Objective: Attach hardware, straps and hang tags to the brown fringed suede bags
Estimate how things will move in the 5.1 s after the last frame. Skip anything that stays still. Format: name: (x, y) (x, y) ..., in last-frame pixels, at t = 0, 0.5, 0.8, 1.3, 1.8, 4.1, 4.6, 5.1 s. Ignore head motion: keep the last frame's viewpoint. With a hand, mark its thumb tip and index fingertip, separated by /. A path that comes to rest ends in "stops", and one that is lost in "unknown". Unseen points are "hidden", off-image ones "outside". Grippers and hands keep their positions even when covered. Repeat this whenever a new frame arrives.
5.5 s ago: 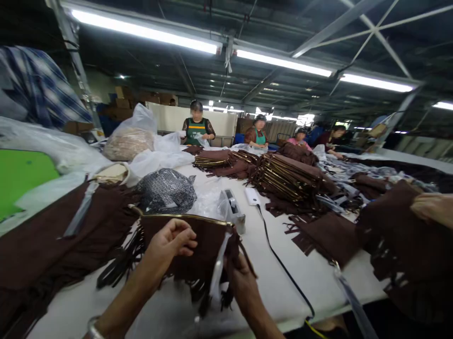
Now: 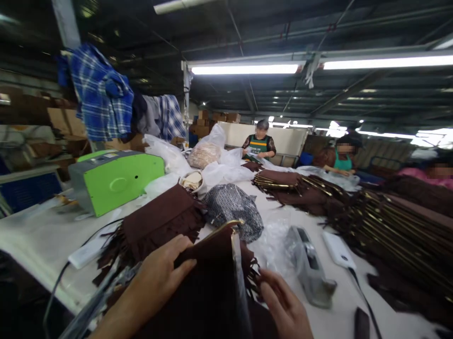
brown fringed suede bag: hidden outside outside outside outside (294, 286) (300, 294) (296, 292)
brown fringed suede bag: (202, 287) (217, 323) (213, 327) outside (218, 332) (188, 249) stops
plastic-wrapped strap with clasp: (239, 278) (243, 269) (239, 274) (242, 276) (240, 265) hidden hidden hidden
left hand: (194, 258)/(193, 259) (201, 292)/(197, 297) (202, 275)/(204, 251) (224, 265)/(232, 253) (225, 265)/(234, 261) (262, 227)/(264, 230) (268, 237)/(271, 240) (269, 244)/(272, 246)

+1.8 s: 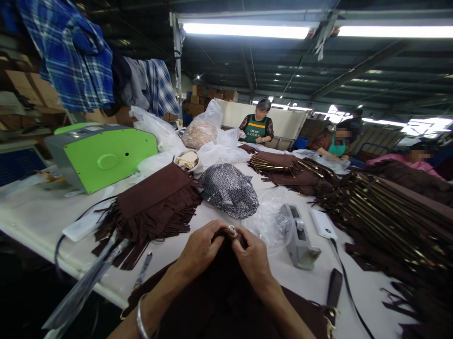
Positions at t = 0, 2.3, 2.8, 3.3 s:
brown fringed suede bag: (299, 315) (286, 253) (291, 259) (287, 258)
brown fringed suede bag: (216, 292) (185, 223) stops
left hand: (222, 237)/(230, 233) (259, 203)/(260, 206) (265, 212)/(266, 215) (265, 218)/(267, 220)

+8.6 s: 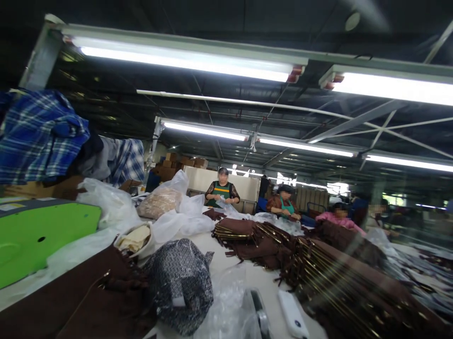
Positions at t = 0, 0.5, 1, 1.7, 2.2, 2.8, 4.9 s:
brown fringed suede bag: (106, 311) (106, 311) (106, 311) outside outside outside outside

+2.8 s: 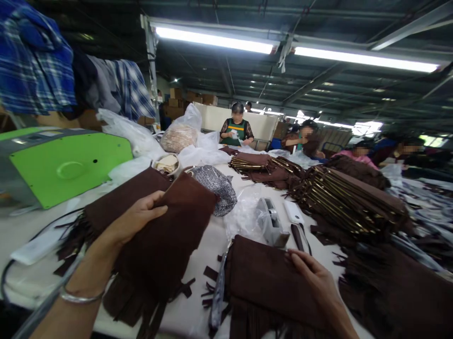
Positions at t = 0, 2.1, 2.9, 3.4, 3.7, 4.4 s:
brown fringed suede bag: (269, 281) (275, 278) (218, 289) stops
brown fringed suede bag: (166, 235) (171, 254) (188, 272) (193, 257) (207, 272) (204, 269)
left hand: (169, 209)/(173, 197) (175, 223)/(175, 221) (198, 237)/(204, 233) (145, 279)/(159, 250) (133, 302)/(165, 258) (153, 259)/(159, 257)
right hand: (290, 253)/(285, 249) (306, 254)/(304, 255) (221, 233)/(221, 221) (235, 206)/(238, 199) (250, 200)/(252, 194) (234, 224)/(236, 222)

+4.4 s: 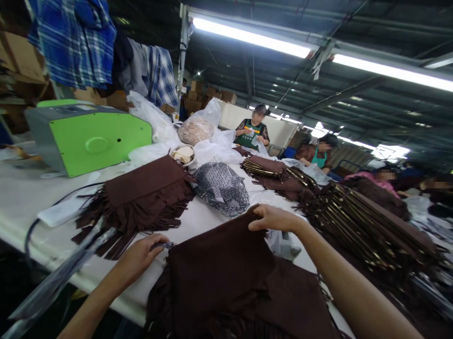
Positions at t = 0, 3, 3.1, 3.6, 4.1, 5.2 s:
brown fringed suede bag: (216, 268) hidden hidden (283, 289) stops
brown fringed suede bag: (144, 186) (163, 198) (182, 222) (204, 247) (218, 256) (156, 268)
left hand: (164, 246)/(169, 244) (135, 205)/(128, 195) (138, 220)/(137, 198) (151, 240)/(148, 225) (144, 251)/(145, 241) (145, 232)/(152, 233)
right hand: (251, 229)/(252, 227) (228, 239)/(228, 223) (233, 233)/(233, 210) (243, 247)/(244, 243) unknown

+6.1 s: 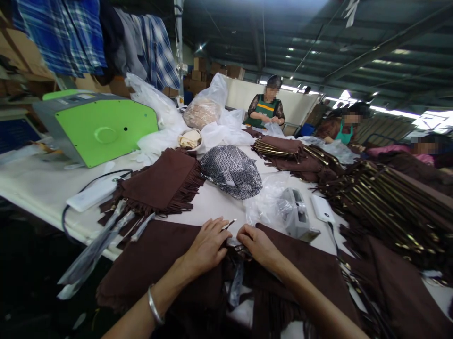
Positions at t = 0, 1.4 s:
left hand: (224, 247)/(234, 240) (224, 238)/(229, 230)

